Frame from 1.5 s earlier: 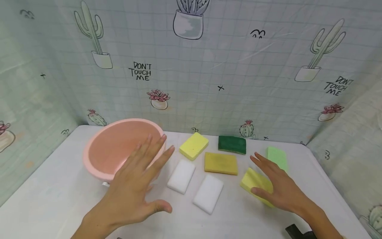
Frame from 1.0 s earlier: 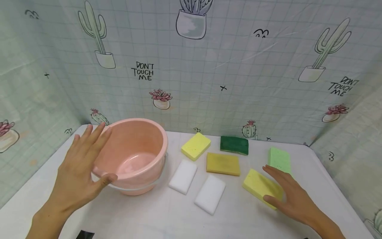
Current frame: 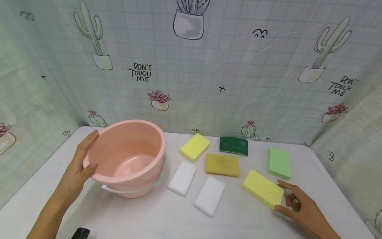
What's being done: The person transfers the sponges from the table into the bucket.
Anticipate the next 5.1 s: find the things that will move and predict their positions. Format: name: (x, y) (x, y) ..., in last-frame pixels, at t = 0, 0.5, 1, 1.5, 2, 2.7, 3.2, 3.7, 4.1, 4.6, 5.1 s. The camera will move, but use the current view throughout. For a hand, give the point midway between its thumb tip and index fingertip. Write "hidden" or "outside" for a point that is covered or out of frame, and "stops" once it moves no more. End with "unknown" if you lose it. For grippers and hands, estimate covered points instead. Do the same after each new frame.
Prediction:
large pale yellow sponge: (263, 189) (263, 189) (263, 189) (269, 184) (262, 166) (228, 148) (204, 141) (181, 138) (159, 140) (134, 143) (125, 147)
right hand: (274, 195) (270, 195) (272, 196) (279, 190) (272, 170) (240, 152) (218, 144) (194, 141) (174, 141) (149, 142) (137, 148)

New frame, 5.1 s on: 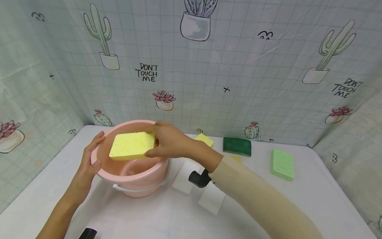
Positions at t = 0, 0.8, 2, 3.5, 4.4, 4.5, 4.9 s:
large pale yellow sponge: (133, 145) (125, 153) (138, 169) stops
pale yellow sponge: (202, 143) (202, 143) (202, 143) (202, 143) (198, 151) stops
right hand: (143, 146) (136, 153) (142, 142) (207, 143) (209, 147) stops

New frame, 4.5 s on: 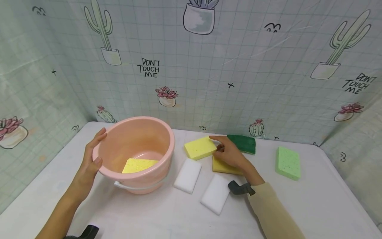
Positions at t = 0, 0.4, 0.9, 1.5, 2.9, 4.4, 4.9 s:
pale yellow sponge: (201, 148) (200, 149) (200, 149) (201, 148) (206, 133) (140, 136) (131, 142)
right hand: (211, 146) (209, 146) (209, 148) (210, 147) (216, 135) (157, 136) (146, 142)

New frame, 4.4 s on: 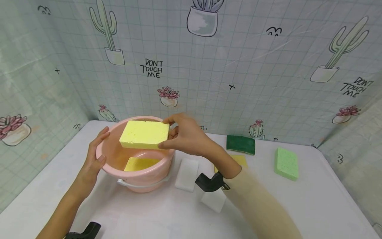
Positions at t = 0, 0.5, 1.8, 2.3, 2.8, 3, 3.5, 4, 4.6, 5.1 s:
pale yellow sponge: (144, 135) (135, 141) (128, 149) (129, 149) (128, 149) (132, 156) (137, 161) stops
right hand: (160, 136) (149, 142) (138, 141) (137, 143) (138, 142) (137, 143) (135, 145) (157, 135) (193, 142) (217, 151)

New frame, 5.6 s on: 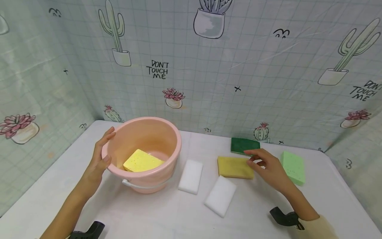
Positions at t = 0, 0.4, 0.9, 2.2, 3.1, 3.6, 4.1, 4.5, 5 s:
mustard yellow sponge: (235, 167) (235, 167) (235, 166) (235, 165) (235, 166) (234, 157) (224, 145) (212, 136) (185, 133)
right hand: (245, 158) (248, 164) (247, 167) (248, 169) (245, 170) (243, 162) (234, 151) (223, 143) (203, 137)

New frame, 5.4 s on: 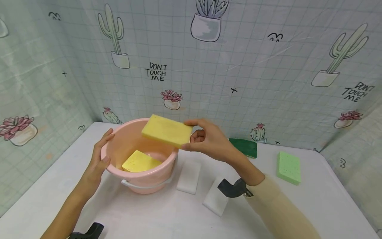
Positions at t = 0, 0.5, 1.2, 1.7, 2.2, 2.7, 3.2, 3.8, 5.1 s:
mustard yellow sponge: (167, 131) (150, 137) (138, 143) (136, 147) (135, 147) (135, 149) (135, 152) (140, 161) (140, 161)
right hand: (182, 136) (164, 139) (150, 144) (146, 149) (141, 151) (146, 148) (147, 147) (149, 144) (204, 143)

